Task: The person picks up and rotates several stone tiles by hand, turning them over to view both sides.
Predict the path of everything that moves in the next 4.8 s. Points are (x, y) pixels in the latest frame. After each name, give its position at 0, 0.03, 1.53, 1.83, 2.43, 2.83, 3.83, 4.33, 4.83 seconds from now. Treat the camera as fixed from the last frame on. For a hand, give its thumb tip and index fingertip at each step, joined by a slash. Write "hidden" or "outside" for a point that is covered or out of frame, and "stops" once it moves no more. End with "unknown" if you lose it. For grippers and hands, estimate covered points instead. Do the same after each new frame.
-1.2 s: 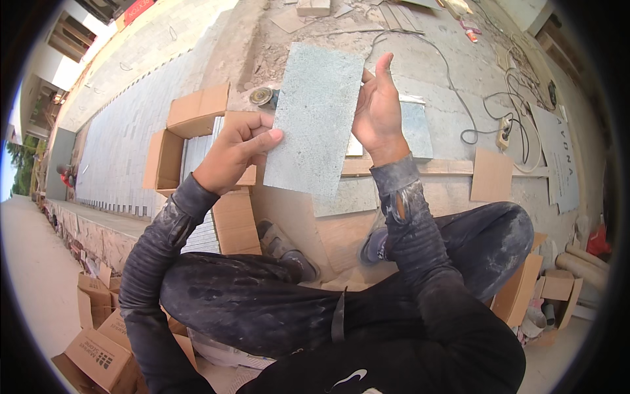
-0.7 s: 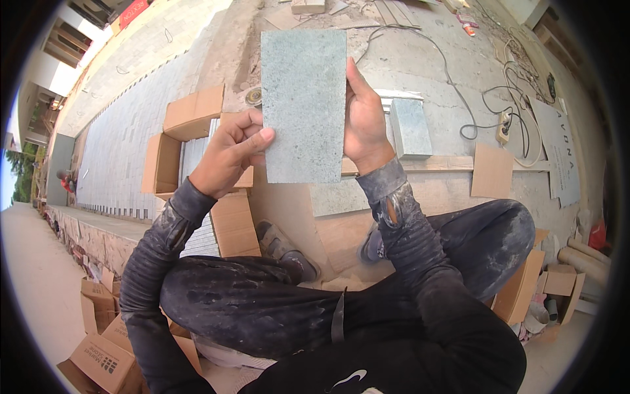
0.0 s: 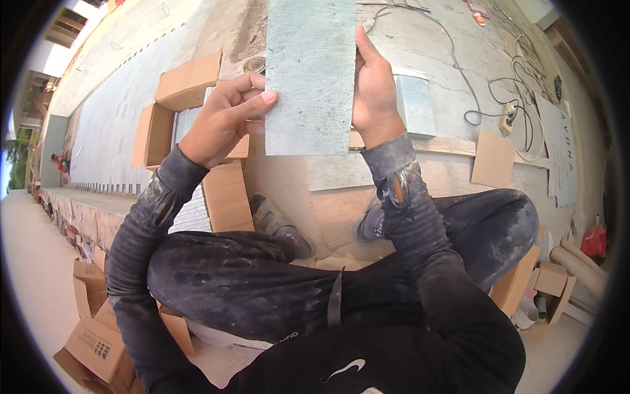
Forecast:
rectangular grey-green stone tile: (310, 74) (311, 74) (314, 75) (315, 73) (316, 72) (313, 78) (304, 88) (352, 94) (364, 91)
left hand: (273, 94)/(275, 95) (275, 94)/(277, 95) (281, 106)/(285, 108) (281, 105)/(285, 105) (283, 104)/(287, 105) (278, 93)/(286, 106) (266, 80)/(271, 85) (304, 124)/(320, 75) (294, 109)/(303, 70)
right hand: (363, 30)/(319, 22) (363, 30)/(320, 22) (367, 37)/(329, 34) (370, 36)/(331, 31) (370, 35)/(329, 33) (360, 41)/(323, 41) (348, 35)/(319, 38) (357, 73)/(306, 68) (372, 63)/(305, 52)

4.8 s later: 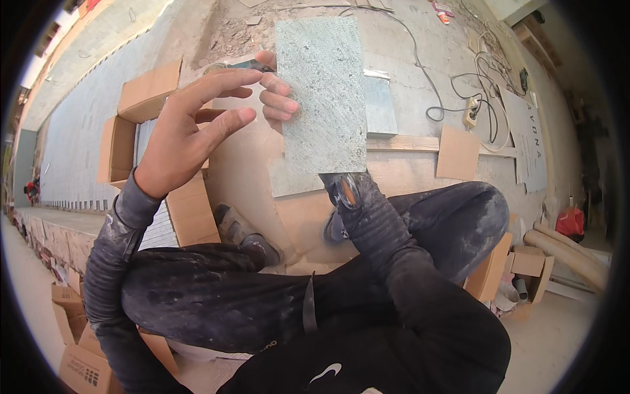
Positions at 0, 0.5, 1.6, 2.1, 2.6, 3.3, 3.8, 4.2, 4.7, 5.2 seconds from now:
rectangular grey-green stone tile: (322, 95) (323, 94) (323, 94) (317, 95) (306, 103) (277, 130) (279, 129) (285, 115) (299, 110) (296, 110)
left hand: (250, 117)/(259, 76) (246, 112)/(255, 76) (246, 113)/(255, 73) (244, 111)/(257, 70) (228, 90)/(233, 58) (187, 65)/(213, 53) (205, 83)/(216, 54) (212, 80)/(211, 35) (265, 145)/(282, 85) (292, 179)/(325, 111)
right hand: (330, 66)/(262, 57) (334, 61)/(269, 54) (335, 61)/(269, 56) (331, 64)/(260, 61) (320, 66)/(238, 67) (287, 91)/(184, 122) (274, 96)/(198, 125) (300, 84)/(226, 97) (320, 91)/(262, 85) (327, 107)/(274, 82)

